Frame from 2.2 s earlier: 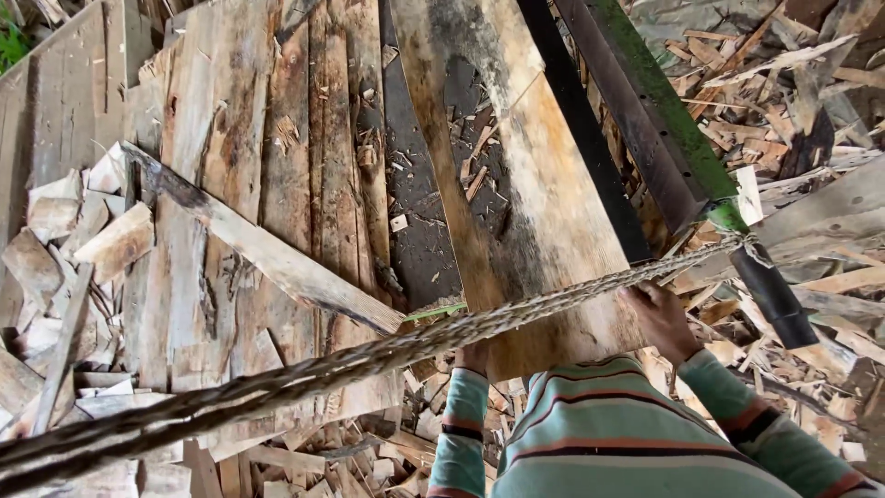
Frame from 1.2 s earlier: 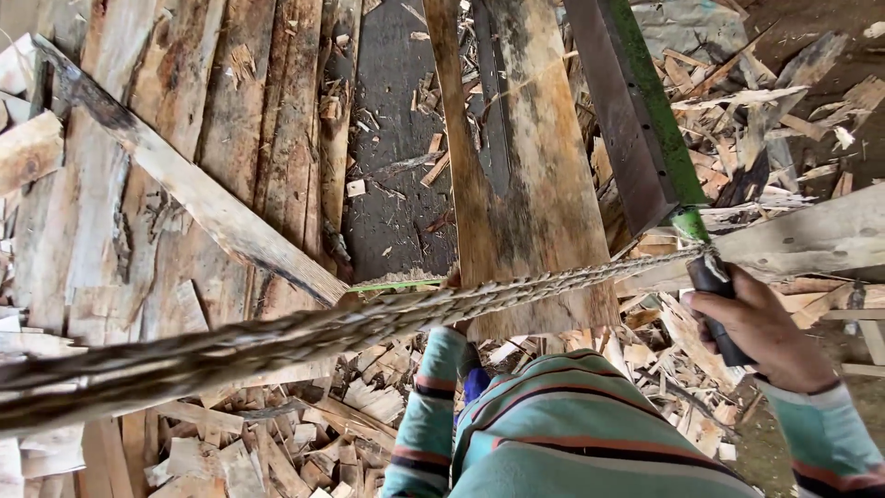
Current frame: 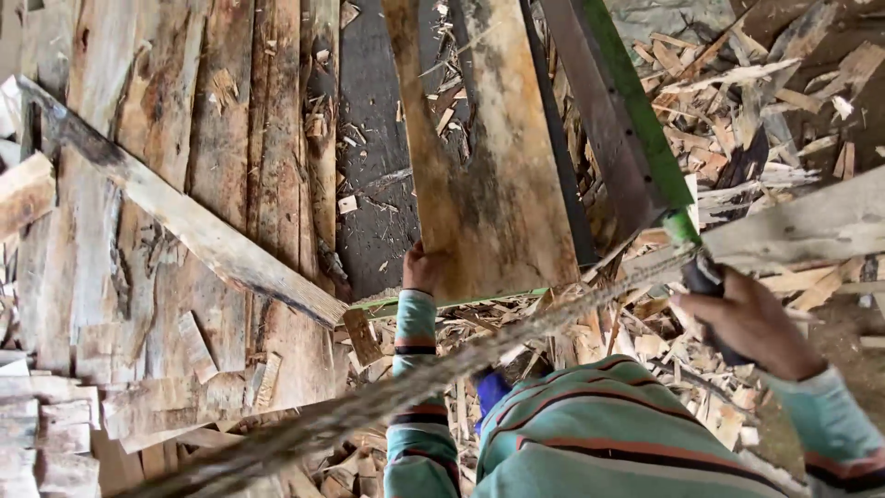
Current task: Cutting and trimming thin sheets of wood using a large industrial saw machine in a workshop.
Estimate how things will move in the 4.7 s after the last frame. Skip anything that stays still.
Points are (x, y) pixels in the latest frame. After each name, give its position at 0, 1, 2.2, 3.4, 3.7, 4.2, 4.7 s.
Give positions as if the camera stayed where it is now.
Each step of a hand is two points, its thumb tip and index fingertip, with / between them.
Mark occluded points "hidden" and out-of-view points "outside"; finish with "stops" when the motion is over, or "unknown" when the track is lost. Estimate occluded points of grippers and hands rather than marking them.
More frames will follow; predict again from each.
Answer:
wide veneer sheet with oval hole: (481, 131) (496, 163) (500, 144) (497, 135) (495, 138) (496, 139) (498, 132)
green cutter blade arm with black handle: (629, 138) (643, 143) (643, 143) (632, 132) (620, 136) (605, 153) (600, 171)
left hand: (446, 252)/(445, 236) (426, 308)/(441, 293) (450, 305)/(444, 281) (466, 261)/(460, 235) (466, 261)/(459, 235) (464, 259)/(455, 231) (461, 237)/(452, 215)
right hand: (675, 302)/(692, 302) (568, 298)/(571, 285) (713, 299)/(729, 284) (676, 286)/(688, 271) (660, 301)/(667, 268) (640, 308)/(661, 265) (626, 316)/(645, 299)

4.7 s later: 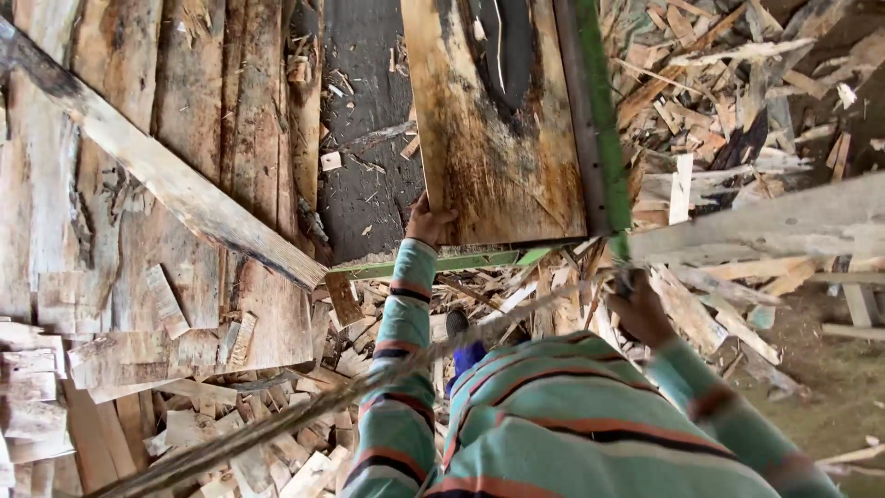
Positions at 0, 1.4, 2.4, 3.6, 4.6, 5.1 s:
wide veneer sheet with oval hole: (495, 97) (500, 104) (466, 100) (393, 166) outside outside
green cutter blade arm with black handle: (599, 145) (629, 141) (616, 120) (594, 159) stops
left hand: (451, 208)/(442, 184) (457, 209)/(450, 182) (412, 293)/(429, 279) (382, 282)/(360, 260) outside (269, 327)/(245, 324)
right hand: (613, 296)/(633, 280) (639, 288)/(668, 273) (644, 282)/(673, 268) (521, 291)/(519, 277) (132, 365)/(127, 302) (372, 336)/(364, 322)

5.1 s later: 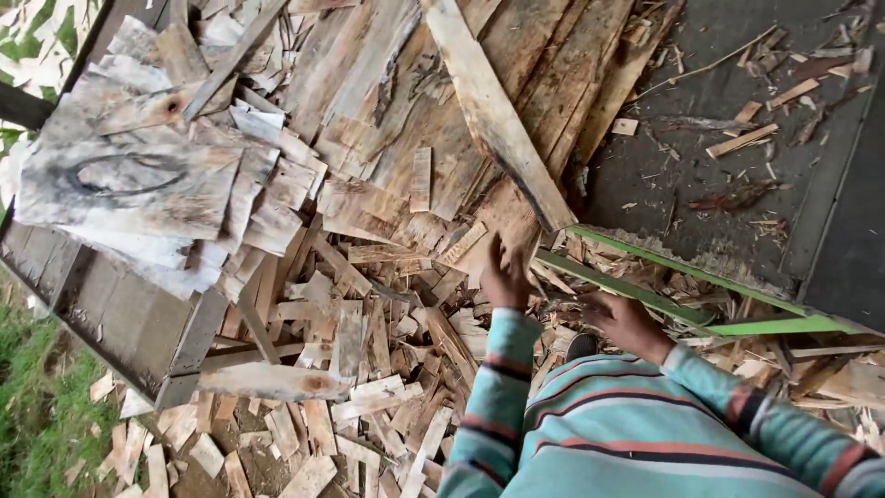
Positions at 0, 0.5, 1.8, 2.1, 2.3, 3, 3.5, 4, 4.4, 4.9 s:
long narrow veneer strip: (487, 104) (466, 66) (697, 231) (699, 245) (691, 273) (659, 207) (656, 170) (640, 171) (646, 164) (802, 218)
left hand: (515, 248)/(490, 233) (566, 196)/(516, 168) (529, 350)/(549, 326) (573, 339)/(580, 310) (551, 332)/(566, 306) (560, 211)/(575, 199) (566, 122)/(578, 108) (560, 125)/(572, 112) (554, 179)/(556, 171) (743, 301)/(743, 284)
right hand: (582, 317)/(578, 300) (682, 365)/(679, 349) (814, 421)/(793, 414) outside outside outside outside (883, 460)/outside outside outside

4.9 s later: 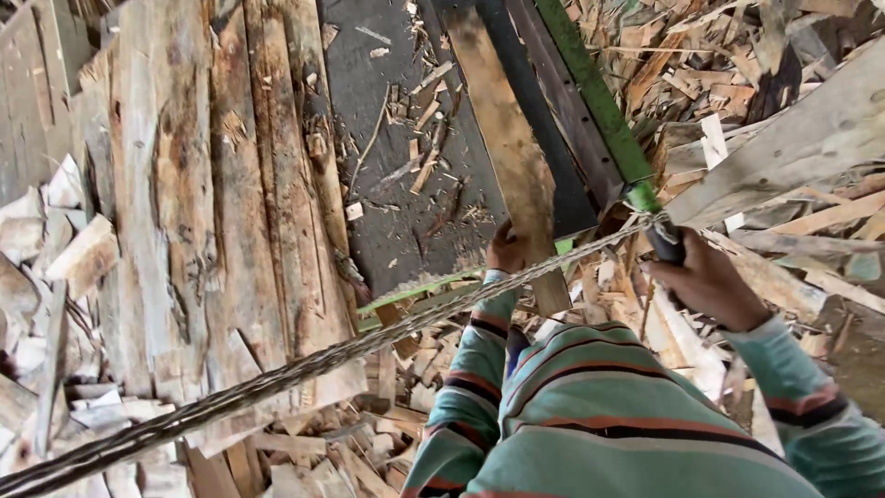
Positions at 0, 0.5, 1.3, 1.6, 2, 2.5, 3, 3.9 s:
long narrow veneer strip: (512, 145) (538, 143) (547, 122) (549, 127) (549, 124) (507, 125) (508, 116) (528, 101)
green cutter blade arm with black handle: (588, 118) (595, 113) (606, 117) (617, 105) (598, 138) (611, 110) (597, 100) (590, 102)
left hand: (519, 235)/(513, 222) (561, 245)/(542, 217) (554, 190)/(541, 164) (556, 187)/(538, 162) (555, 187)/(542, 166) (548, 228)/(509, 194) (549, 228)/(537, 212) (564, 197)/(531, 163)
right hand: (650, 268)/(667, 248) (653, 259)/(672, 213) (650, 249)/(669, 212) (666, 236)/(683, 198) (634, 268)/(651, 257) (655, 243)/(680, 225) (657, 245)/(678, 223) (641, 250)/(661, 211)

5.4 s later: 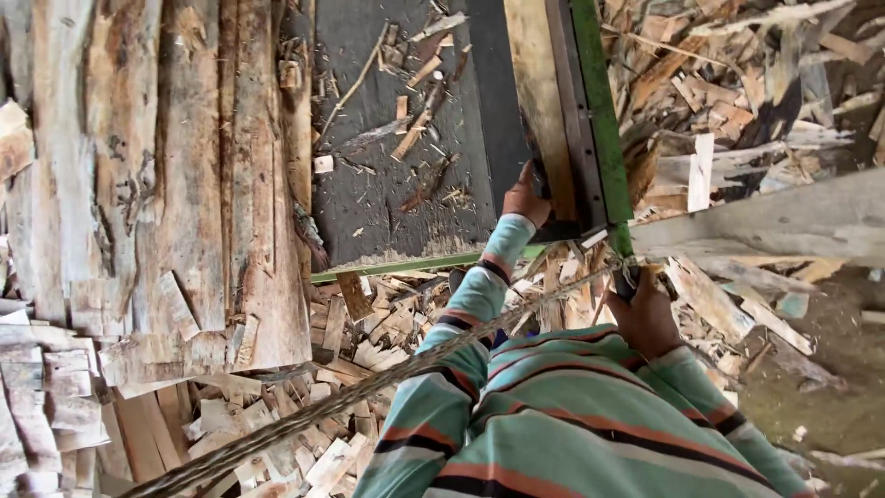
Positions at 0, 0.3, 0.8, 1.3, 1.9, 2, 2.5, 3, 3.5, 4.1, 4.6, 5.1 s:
long narrow veneer strip: (542, 97) (544, 99) (546, 112) (514, 158) (500, 185) (450, 194) (428, 205) (400, 200) (375, 190) (404, 182) (433, 171) (213, 172)
green cutter blade arm with black handle: (595, 131) (606, 129) (623, 127) (598, 148) (564, 186) stops
thin wood sliver: hidden hidden hidden hidden hidden hidden hidden (433, 178) (455, 237) (474, 192) (503, 123) (525, 249)
left hand: (545, 200)/(524, 157) (554, 200)/(534, 166) (555, 218)/(539, 197) (522, 302)/(517, 282) (470, 236)/(456, 206) (465, 208)/(449, 193) (440, 257)/(440, 242) (425, 257)/(414, 249) (393, 258)/(382, 243) (386, 263)/(381, 248) (415, 273)/(414, 257) (327, 262)/(329, 242)
right hand: (607, 294)/(631, 276) (614, 297)/(643, 275) (623, 304)/(655, 276) (628, 267)/(604, 278) (529, 304)/(527, 296) (521, 314)/(519, 307) (465, 233)/(471, 214) (453, 227)/(461, 220) (498, 275)/(496, 269) (459, 238)/(473, 198) (445, 180)/(450, 178) (513, 282)/(519, 281)

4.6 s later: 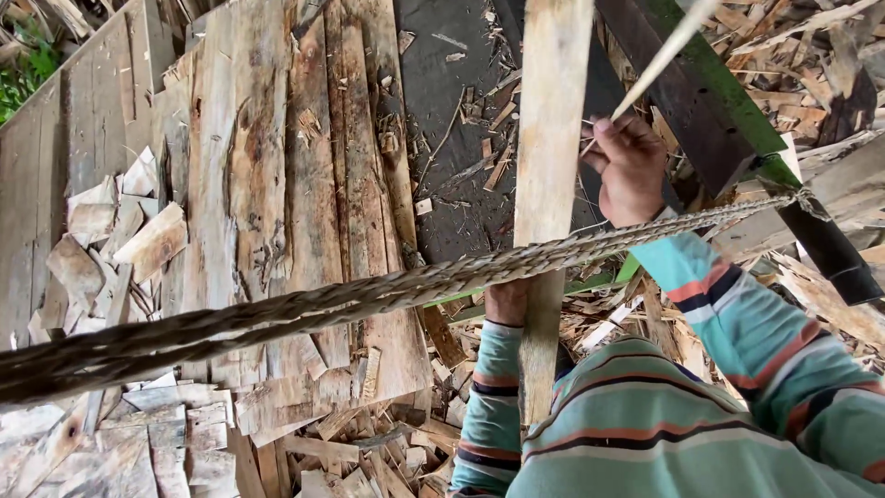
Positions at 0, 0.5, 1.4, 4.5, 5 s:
long narrow veneer strip: (549, 173) (378, 170) (459, 170) (128, 312) hidden
thin wood sliver: (661, 62) (641, 242) hidden hidden hidden
left hand: (531, 273)/(532, 253) (463, 247)/(462, 234) (476, 175)/(471, 168) (459, 325)/(436, 310) (454, 338)/(441, 325)
right hand: (603, 125)/(606, 125) (632, 276)/(636, 277) (657, 279)/(650, 253) unknown

